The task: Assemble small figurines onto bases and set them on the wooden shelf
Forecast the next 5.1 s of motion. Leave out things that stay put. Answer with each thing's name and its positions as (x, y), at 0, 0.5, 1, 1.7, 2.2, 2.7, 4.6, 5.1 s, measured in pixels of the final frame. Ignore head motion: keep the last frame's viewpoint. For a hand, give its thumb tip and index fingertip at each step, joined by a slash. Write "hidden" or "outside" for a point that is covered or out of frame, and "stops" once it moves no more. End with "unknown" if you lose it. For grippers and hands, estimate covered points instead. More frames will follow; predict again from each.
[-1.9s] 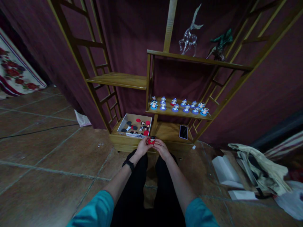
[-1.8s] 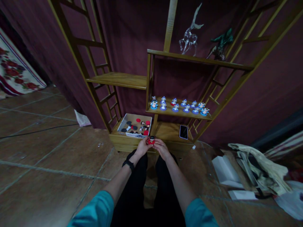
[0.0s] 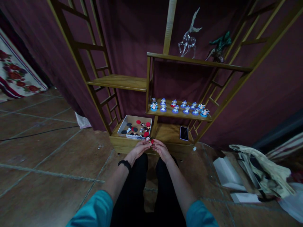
black-haired figurine on red base: (150, 141) (148, 141) (148, 141) (147, 141) (137, 130) (122, 78) hidden (141, 80)
left hand: (152, 145)/(152, 142) (151, 145)/(149, 140) (152, 146)/(150, 141) (151, 145)/(147, 139) (142, 132)/(137, 125) (128, 85)/(122, 76) unknown

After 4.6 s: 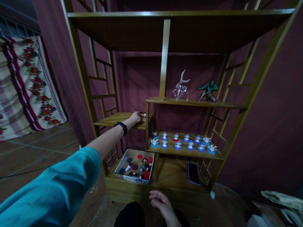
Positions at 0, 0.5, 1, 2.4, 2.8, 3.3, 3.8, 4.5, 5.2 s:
small dark-haired figurine: (145, 161) (145, 161) (145, 161) (145, 161) (145, 161) (145, 161) (145, 161) (145, 158) (147, 178)
right hand: (153, 201)/(151, 194) (153, 202)/(151, 195) (151, 203)/(150, 196) (150, 204)/(149, 198) (150, 207)/(149, 200) (151, 192)/(150, 190) (145, 184)/(144, 183) (145, 191)/(141, 188) (148, 179)/(148, 176)

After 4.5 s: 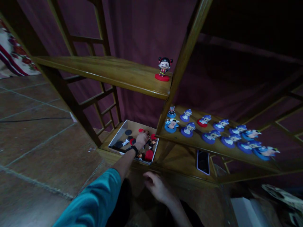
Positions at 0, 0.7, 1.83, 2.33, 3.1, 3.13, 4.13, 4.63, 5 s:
small dark-haired figurine: (147, 134) (150, 169) (165, 171) (176, 191) (176, 189) (176, 189) (173, 190) stops
round red base: (149, 154) (149, 154) (148, 151) (161, 186) (165, 192) (165, 192) (164, 190) stops
left hand: (148, 139)/(149, 136) (151, 174)/(155, 165) (151, 155)/(149, 153) (161, 193)/(159, 185) (165, 195)/(163, 188) (165, 195)/(163, 188) (164, 190)/(162, 188) stops
right hand: (146, 183)/(141, 177) (153, 172)/(151, 164) (167, 174)/(166, 167) (178, 194)/(179, 185) (175, 193)/(177, 183) (174, 193)/(177, 183) (172, 195)/(176, 185) stops

